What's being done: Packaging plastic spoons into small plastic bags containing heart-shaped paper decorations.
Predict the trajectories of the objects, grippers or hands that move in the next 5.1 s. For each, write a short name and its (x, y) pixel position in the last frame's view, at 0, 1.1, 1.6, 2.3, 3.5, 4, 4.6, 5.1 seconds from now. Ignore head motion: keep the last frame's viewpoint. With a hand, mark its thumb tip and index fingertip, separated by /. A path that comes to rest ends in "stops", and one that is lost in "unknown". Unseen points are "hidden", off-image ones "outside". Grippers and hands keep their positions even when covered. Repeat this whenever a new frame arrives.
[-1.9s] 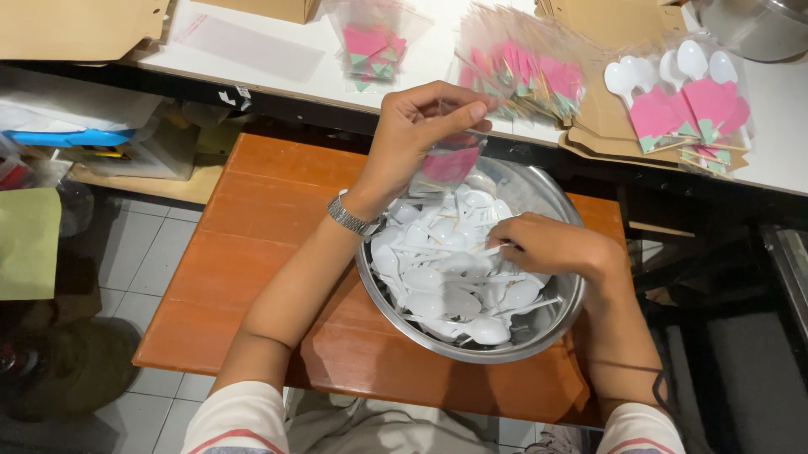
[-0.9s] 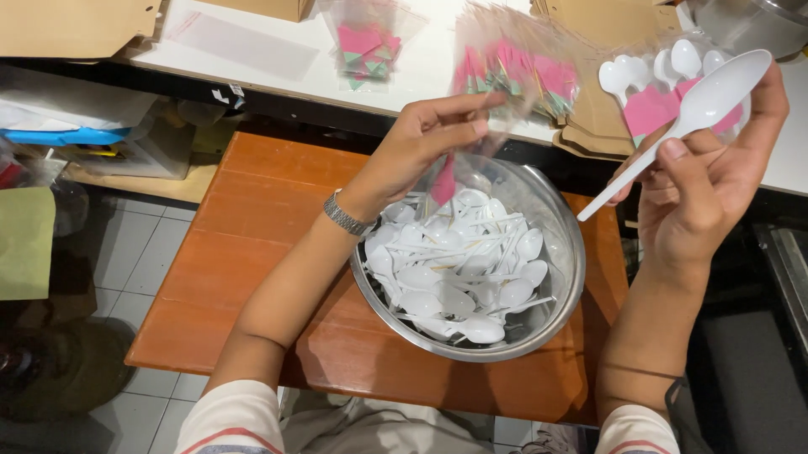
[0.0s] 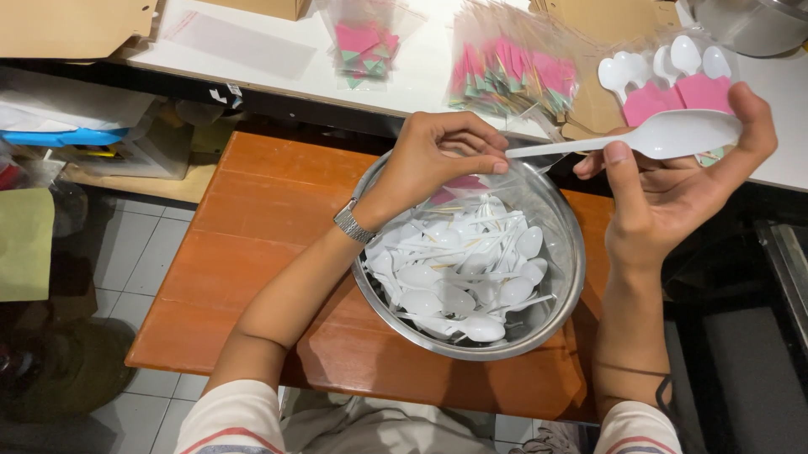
clear bag with pink paper decoration: (477, 177) (481, 190) (478, 176) (501, 146) (555, 97) (650, 101) stops
white plastic spoon: (625, 140) (510, 188) (492, 163) (495, 142) (555, 82) (645, 91) stops
clear bag with pink paper decoration: hidden hidden hidden hidden hidden hidden (491, 111) (449, 154)
left hand: (509, 170)/(504, 148) (511, 170)/(518, 161) (475, 108)/(479, 103) (509, 142)/(512, 115) (496, 125)/(500, 86) (488, 119)/(494, 99) (480, 108)/(487, 94) (449, 99)/(463, 113)
right hand: (619, 134)/(727, 100) (547, 151)/(564, 143) (508, 184)/(515, 156) (520, 157)/(497, 142) (572, 127)/(587, 91) (627, 95)/(633, 77) (530, 154)/(520, 148) (516, 241)/(500, 221)

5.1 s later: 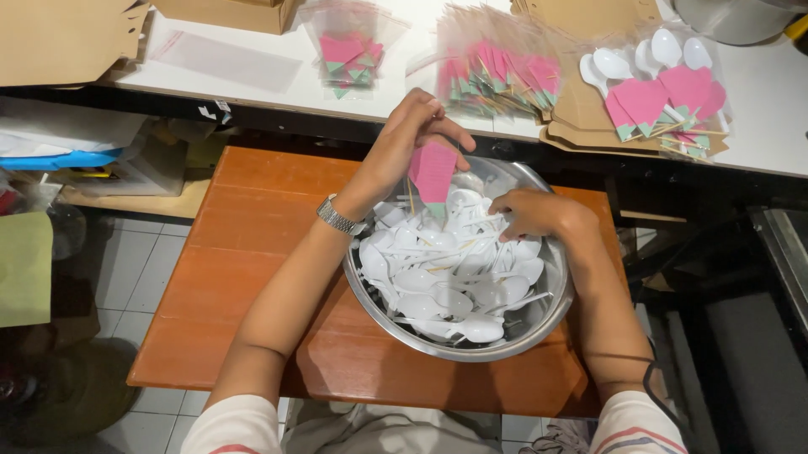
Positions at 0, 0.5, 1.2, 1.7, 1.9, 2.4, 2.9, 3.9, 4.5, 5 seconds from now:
clear bag with pink paper decoration: (433, 158) (450, 160) (446, 170) (440, 211) (434, 216) (449, 211) (463, 191) (459, 181) (457, 166) (455, 142)
white plastic spoon: hidden (505, 219) (573, 159) (522, 198) (523, 207) (550, 171) (494, 172) (466, 168) (446, 155) (436, 133)
left hand: (429, 104)/(444, 116) (467, 139)/(464, 130) (474, 151)/(464, 153) (474, 216)/(459, 208) (472, 213)/(462, 208) (484, 198)/(473, 203) (486, 178)/(486, 179) (467, 125)/(466, 96) (474, 143)/(488, 122) (457, 116)/(468, 94)
right hand: (508, 239)/(491, 220) (507, 228)/(502, 224) (578, 147)/(571, 125) (524, 217)/(511, 193) (534, 225)/(515, 203) (558, 165)/(564, 128) (550, 134)/(544, 134) (481, 175)/(479, 168) (481, 171)/(468, 163) (473, 180)/(478, 186)

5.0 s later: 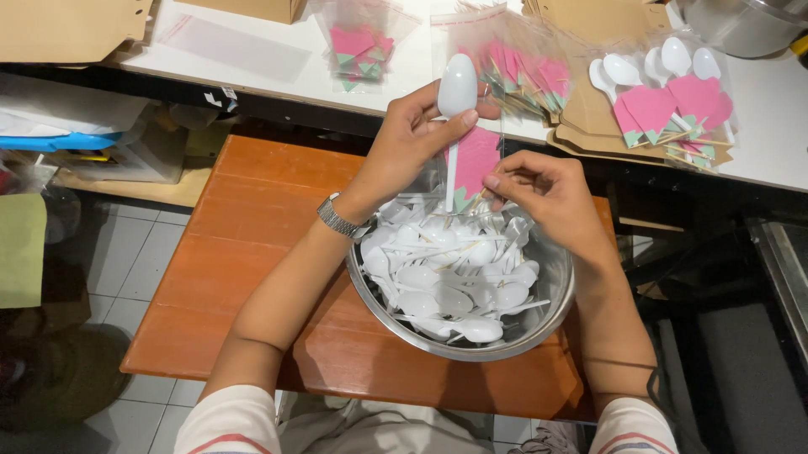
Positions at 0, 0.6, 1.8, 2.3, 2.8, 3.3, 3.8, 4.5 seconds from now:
clear bag with pink paper decoration: (473, 141) (471, 140) (475, 144) (487, 129) (499, 124) (702, 65) (696, 74) (696, 74)
white plastic spoon: (454, 131) (451, 129) (473, 136) (481, 129) (493, 116) (700, 58) (694, 66) (694, 66)
left hand: (477, 115)/(488, 94) (470, 105)/(486, 97) (493, 172)/(493, 117) (497, 120)/(501, 113) (486, 131)/(491, 94) (453, 94)/(453, 74) (467, 108)/(467, 100) (468, 103)/(496, 99)
right hand: (486, 181)/(490, 187) (490, 185)/(499, 192) (483, 180)/(478, 195) (489, 154)/(505, 144) (510, 153)/(511, 145) (709, 95)/(694, 88) (562, 116)/(576, 72) (508, 193)/(498, 187)

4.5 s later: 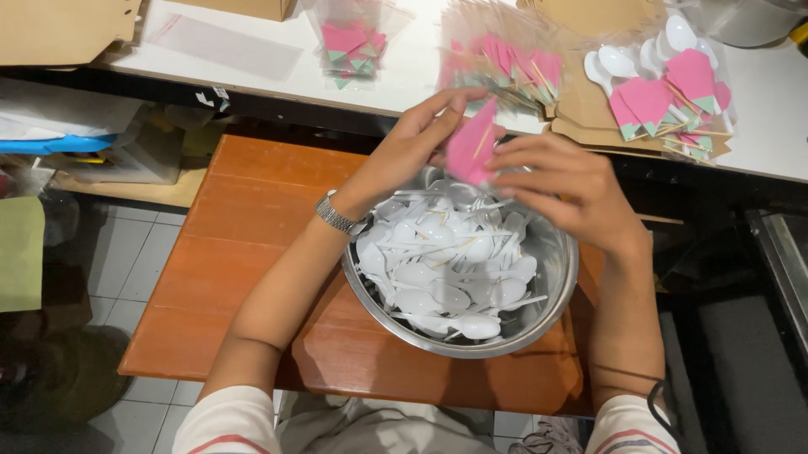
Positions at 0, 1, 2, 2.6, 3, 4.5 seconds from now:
clear bag with pink paper decoration: (475, 136) (451, 158) (456, 178) (468, 186) (464, 195) (478, 150)
white plastic spoon: hidden (545, 213) (654, 103) (588, 120) (526, 141) (484, 135)
left hand: (457, 99)/(486, 93) (468, 127)/(468, 130) (488, 161)/(480, 87) (499, 185)/(499, 163) (497, 178)/(500, 166) (480, 140)/(484, 117)
right hand: (500, 189)/(489, 183) (558, 216)/(546, 214) (618, 122)/(755, 49) (567, 119)/(703, 85) (525, 139)/(604, 109) (508, 145)/(493, 155)

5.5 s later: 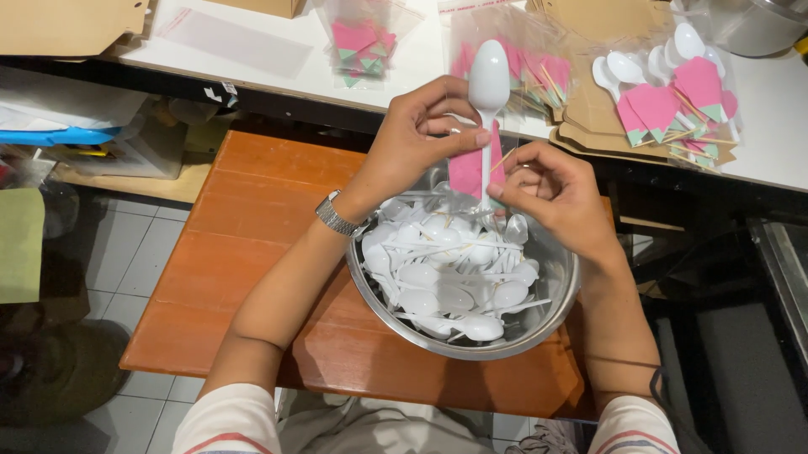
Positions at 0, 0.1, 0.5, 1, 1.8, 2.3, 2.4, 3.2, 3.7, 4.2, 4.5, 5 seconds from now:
clear bag with pink paper decoration: (478, 139) (492, 123) (483, 130) (486, 137) (468, 148) (486, 134) (480, 127) (674, 93) stops
white plastic spoon: (487, 125) (493, 109) (476, 115) (480, 119) (459, 131) (495, 115) (488, 109) (668, 84) stops
left hand: (488, 140)/(482, 105) (485, 122)/(461, 60) (483, 137)/(488, 121) (472, 118)/(473, 115) (456, 89)/(448, 94) (485, 122)/(493, 84) (474, 119)/(480, 89) (487, 130)/(498, 123) (493, 134)/(500, 125) (493, 141)/(499, 135) (491, 142)/(499, 134) (494, 131)/(497, 107)
right hand: (492, 191)/(506, 177) (505, 166)/(524, 166) (494, 157)/(509, 137) (484, 176)/(491, 175) (479, 183)/(475, 186) (467, 192)/(476, 158) (464, 198)/(470, 162) (679, 99)/(676, 101) (558, 113)/(559, 94) (569, 107)/(558, 97) (565, 105)/(568, 89) (555, 127)/(557, 122)

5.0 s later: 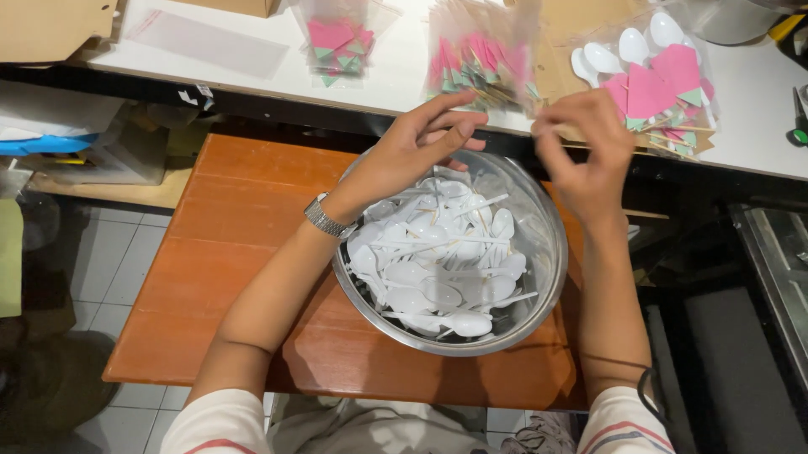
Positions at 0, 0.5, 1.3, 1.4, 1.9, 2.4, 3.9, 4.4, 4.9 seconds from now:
clear bag with pink paper decoration: (520, 86) (437, 148) (456, 156) (460, 169) (484, 174) (449, 192) (433, 137) (431, 123) (427, 122)
white plastic spoon: hidden (476, 241) (615, 128) (667, 124) (609, 133) (568, 139) (428, 119) (410, 116) (402, 113)
left hand: (473, 128)/(477, 103) (446, 115)/(475, 98) (482, 144)/(478, 143) (488, 159)/(485, 158) (495, 181)/(488, 175) (490, 179)/(487, 183) (424, 77)/(421, 72) (427, 83)/(425, 51) (425, 81)/(461, 62)
right hand: (536, 121)/(537, 116) (483, 258)/(478, 239) (573, 181)/(590, 138) (596, 159)/(623, 129) (571, 126)/(583, 115) (574, 118)/(650, 96) (450, 215)/(451, 200) (475, 158)/(479, 166) (479, 158)/(483, 143)

